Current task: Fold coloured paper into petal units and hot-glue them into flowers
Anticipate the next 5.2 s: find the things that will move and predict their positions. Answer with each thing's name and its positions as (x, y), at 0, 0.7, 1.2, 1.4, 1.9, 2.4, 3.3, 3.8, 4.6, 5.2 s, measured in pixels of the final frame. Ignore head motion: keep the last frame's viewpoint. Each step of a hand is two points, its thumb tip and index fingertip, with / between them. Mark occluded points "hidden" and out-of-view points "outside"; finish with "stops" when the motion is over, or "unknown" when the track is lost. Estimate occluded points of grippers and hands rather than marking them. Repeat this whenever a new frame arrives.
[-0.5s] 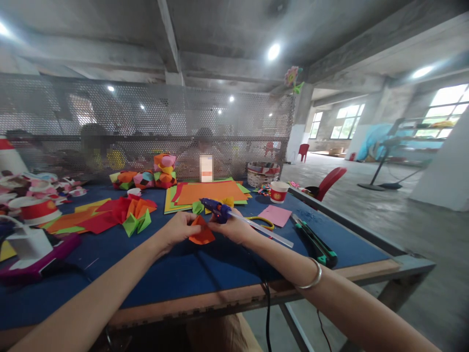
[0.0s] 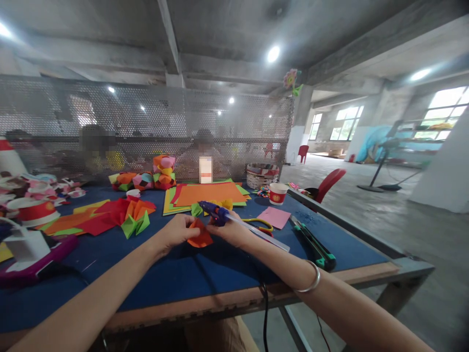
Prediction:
orange folded paper flower: (200, 235) (201, 233) (202, 232) (202, 233) (201, 233) (199, 233) (197, 224) (197, 226) (192, 222) (198, 226)
left hand: (204, 235)/(204, 234) (200, 233)/(201, 234) (200, 231)/(201, 233) (200, 231)/(201, 234) (199, 230)/(202, 232) (198, 230)/(200, 233) (199, 219)/(199, 221) (206, 218)/(202, 219) unknown
right hand: (207, 227)/(211, 226) (211, 229)/(212, 227) (211, 227)/(211, 224) (211, 227)/(211, 223) (210, 228)/(212, 223) (209, 229)/(210, 224) (207, 225)/(204, 212) (208, 223)/(205, 213) (201, 220)/(204, 220) (207, 225)/(210, 224)

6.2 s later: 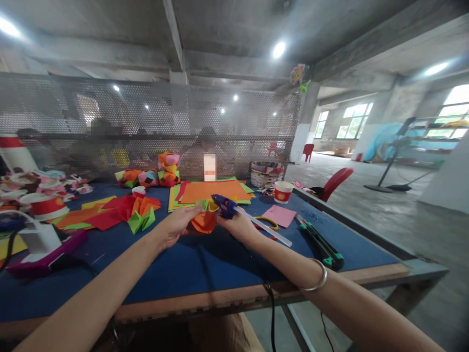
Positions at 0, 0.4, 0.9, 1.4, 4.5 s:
orange folded paper flower: (204, 221) (212, 233) (205, 226) (197, 216) hidden
green folded paper flower: (141, 221) (141, 221) (141, 221) (141, 221) (203, 217)
left hand: (212, 206)/(211, 216) (218, 235)/(218, 229) (208, 227)/(212, 225) (196, 216)/(200, 213) (203, 217)/(201, 213)

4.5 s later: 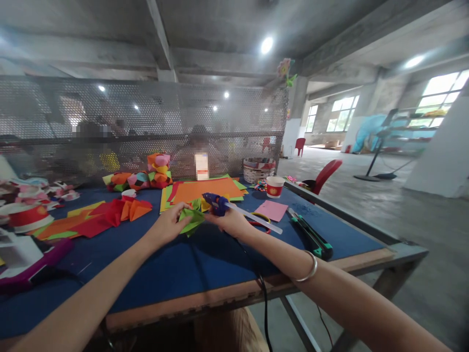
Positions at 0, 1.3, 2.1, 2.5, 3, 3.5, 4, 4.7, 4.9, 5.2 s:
left hand: (194, 217)/(192, 214) (197, 225)/(201, 216) (186, 222)/(192, 211) (198, 219)/(196, 213) (197, 211)/(200, 211) (195, 215)/(195, 212) (196, 227)/(198, 223) (191, 221)/(192, 210) (192, 223)/(194, 210) (196, 226)/(198, 219)

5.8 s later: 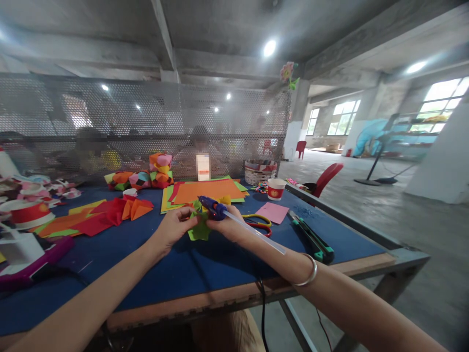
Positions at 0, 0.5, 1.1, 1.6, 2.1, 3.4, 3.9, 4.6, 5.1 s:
green folded paper flower: (199, 224) (198, 222) (195, 219) (195, 221) (198, 219) (195, 218) (196, 216) (186, 213) (186, 213)
left hand: (207, 221)/(201, 219) (207, 220)/(198, 220) (202, 216)/(196, 213) (201, 222)/(199, 219) (204, 221)/(203, 217) (205, 213)/(201, 215) (205, 213)/(201, 213) (192, 208)/(188, 208) (193, 209)/(188, 210)
right hand: (208, 223)/(209, 220) (205, 221)/(207, 219) (204, 220)/(208, 217) (207, 220)/(207, 217) (208, 218)/(210, 216) (203, 217)/(209, 218) stops

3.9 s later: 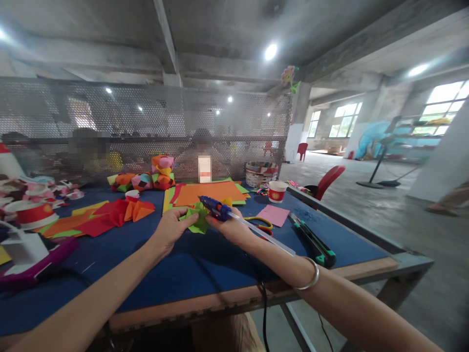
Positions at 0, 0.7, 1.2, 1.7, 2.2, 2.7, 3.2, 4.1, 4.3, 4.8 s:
green folded paper flower: (197, 218) (188, 214) (188, 215) (188, 215) (188, 214) (187, 211) (199, 225) stops
left hand: (206, 215)/(202, 215) (194, 210)/(189, 209) (195, 211)/(190, 212) (197, 212)/(191, 212) (194, 209)/(188, 209) (191, 205)/(185, 207) (209, 220)/(205, 220) (208, 225)/(205, 224) (207, 228)/(206, 223) (206, 225)/(201, 221)

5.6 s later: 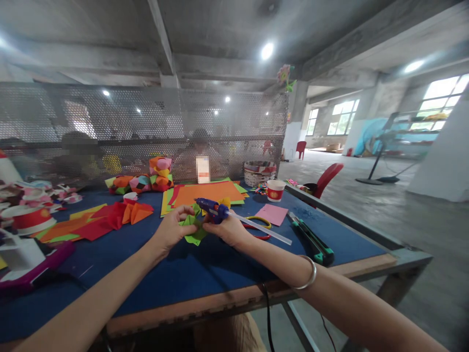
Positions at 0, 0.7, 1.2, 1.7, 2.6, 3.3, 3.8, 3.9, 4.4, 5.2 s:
left hand: (201, 228)/(194, 216) (203, 228)/(203, 225) (201, 229)/(200, 227) (200, 227)/(200, 226) (201, 232)/(202, 230) (200, 222)/(198, 219) (201, 225)/(200, 219) (201, 228)/(202, 219) (197, 227)/(201, 218) (204, 224)/(204, 212)

